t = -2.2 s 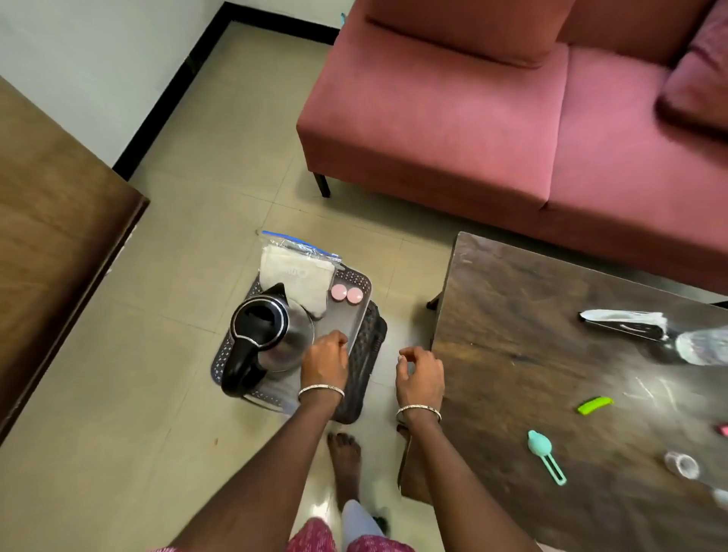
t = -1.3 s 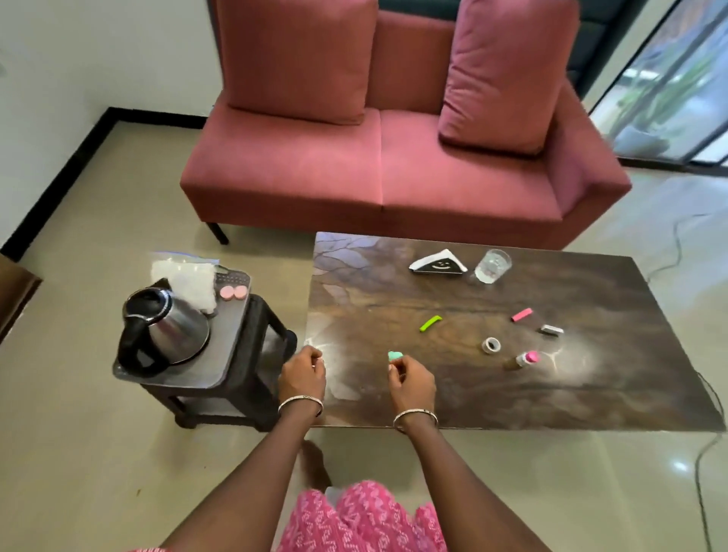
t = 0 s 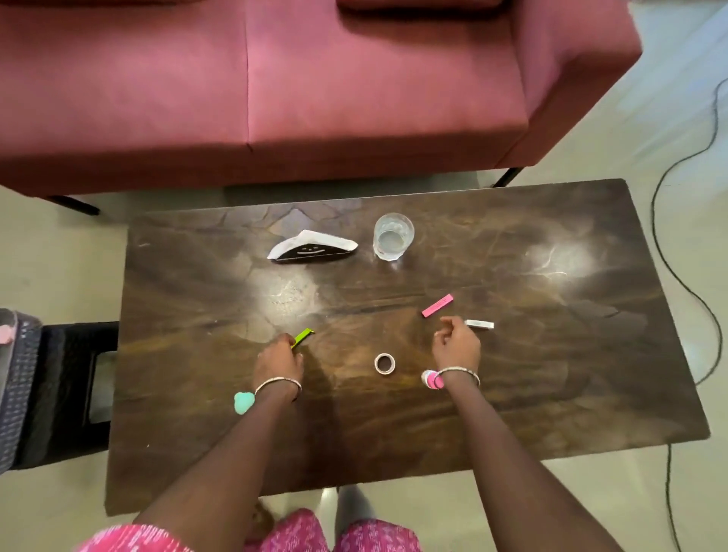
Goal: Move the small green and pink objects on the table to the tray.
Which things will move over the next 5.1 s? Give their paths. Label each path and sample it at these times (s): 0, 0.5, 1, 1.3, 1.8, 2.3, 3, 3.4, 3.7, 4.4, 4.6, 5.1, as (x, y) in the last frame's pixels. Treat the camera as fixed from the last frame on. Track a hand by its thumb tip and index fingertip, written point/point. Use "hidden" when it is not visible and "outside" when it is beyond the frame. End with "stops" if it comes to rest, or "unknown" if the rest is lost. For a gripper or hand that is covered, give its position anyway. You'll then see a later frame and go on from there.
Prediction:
lime green clip: (300, 338) (302, 337) (303, 335) (237, 366) outside outside outside outside outside (26, 354) stops
pink clip: (437, 305) (440, 305) (381, 315) (273, 378) outside outside outside outside outside (35, 352) stops
left hand: (298, 354)/(293, 344) (300, 345)/(290, 335) (309, 349)/(291, 347) (246, 396)/(238, 375) outside outside outside outside outside (21, 360)/(22, 362) (21, 361)/(22, 364) (21, 373)/(19, 364)
right hand: (441, 335)/(441, 325) (429, 305)/(449, 311) (371, 329)/(382, 316) (285, 389)/(269, 388) outside outside outside outside outside (38, 365)/(36, 367) (41, 367)/(38, 368) (54, 380)/(47, 378)

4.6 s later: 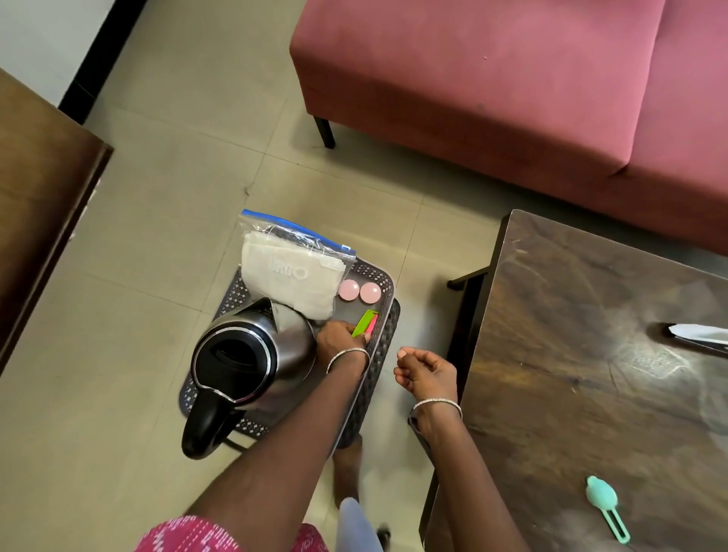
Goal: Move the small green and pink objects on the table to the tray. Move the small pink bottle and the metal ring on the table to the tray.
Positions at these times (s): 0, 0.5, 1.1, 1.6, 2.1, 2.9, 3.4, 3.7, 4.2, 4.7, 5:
left hand: (370, 333)/(360, 333) (364, 346)/(359, 332) (364, 335)/(355, 328) (363, 328)/(356, 327) (354, 365)/(359, 363) outside outside outside outside outside outside
right hand: (399, 354)/(399, 354) (402, 371)/(401, 369) (403, 375)/(401, 371) (409, 379)/(404, 376) (407, 396)/(401, 394) outside outside outside outside outside outside

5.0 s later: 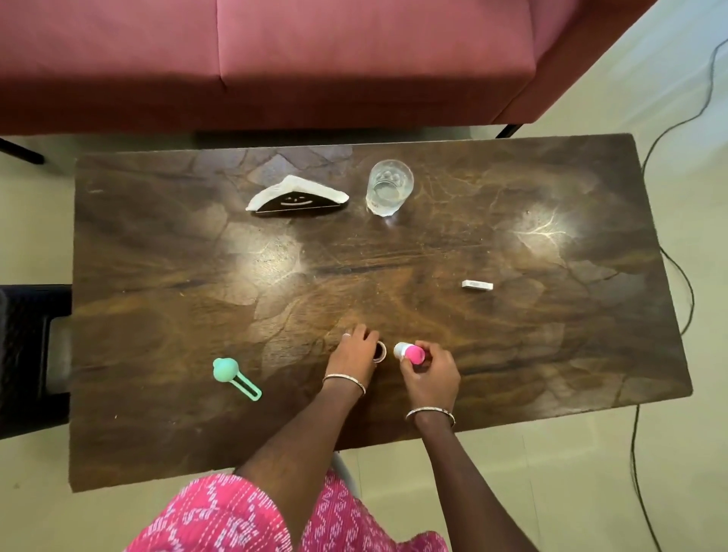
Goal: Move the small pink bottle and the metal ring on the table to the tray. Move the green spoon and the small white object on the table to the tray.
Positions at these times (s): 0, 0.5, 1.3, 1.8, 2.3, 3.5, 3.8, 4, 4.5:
small metal ring: (377, 352) (298, 348) outside outside outside outside stops
small bottle with pink cap: (411, 353) (378, 339) (12, 371) outside outside outside stops
left hand: (370, 358)/(372, 338) (305, 357)/(289, 338) outside outside outside outside outside outside (135, 373)/(141, 366)
right hand: (405, 358)/(414, 347) (365, 340)/(379, 336) outside/(2, 378) outside outside outside outside (30, 355)/(14, 348) (230, 365)/(222, 357)

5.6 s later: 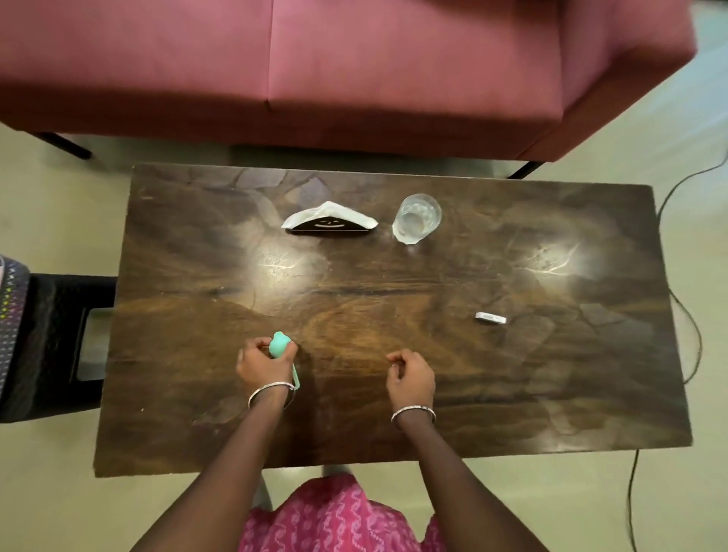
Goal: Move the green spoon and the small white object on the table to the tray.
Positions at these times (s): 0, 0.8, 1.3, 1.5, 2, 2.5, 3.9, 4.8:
mint green spoon: (284, 354) (341, 325) (324, 340) (283, 350) (120, 385) outside outside outside
small white rectangular object: (490, 318) (487, 320) (435, 354) (380, 360) (197, 361) outside outside outside
left hand: (292, 343)/(274, 345) (353, 315)/(335, 310) (335, 328)/(317, 321) (284, 336)/(274, 330) (101, 374)/(106, 364) outside (4, 363)/(0, 362) outside
right hand: (396, 370)/(388, 362) (492, 326)/(490, 318) (433, 360)/(437, 357) (376, 367)/(386, 356) (185, 375)/(190, 370) outside outside outside

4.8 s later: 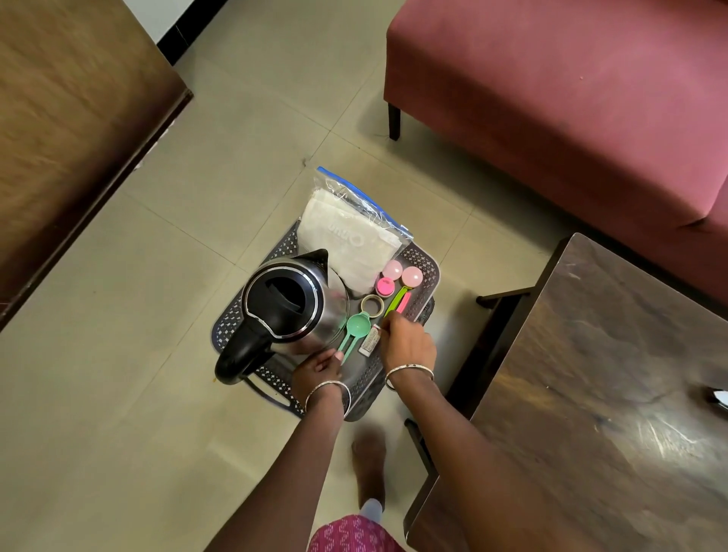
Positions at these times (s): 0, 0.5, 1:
left hand: (342, 357)/(337, 356) (333, 360)/(331, 361) (403, 404)/(406, 409)
right hand: (387, 327)/(388, 327) (392, 335)/(390, 328) (506, 425)/(494, 411)

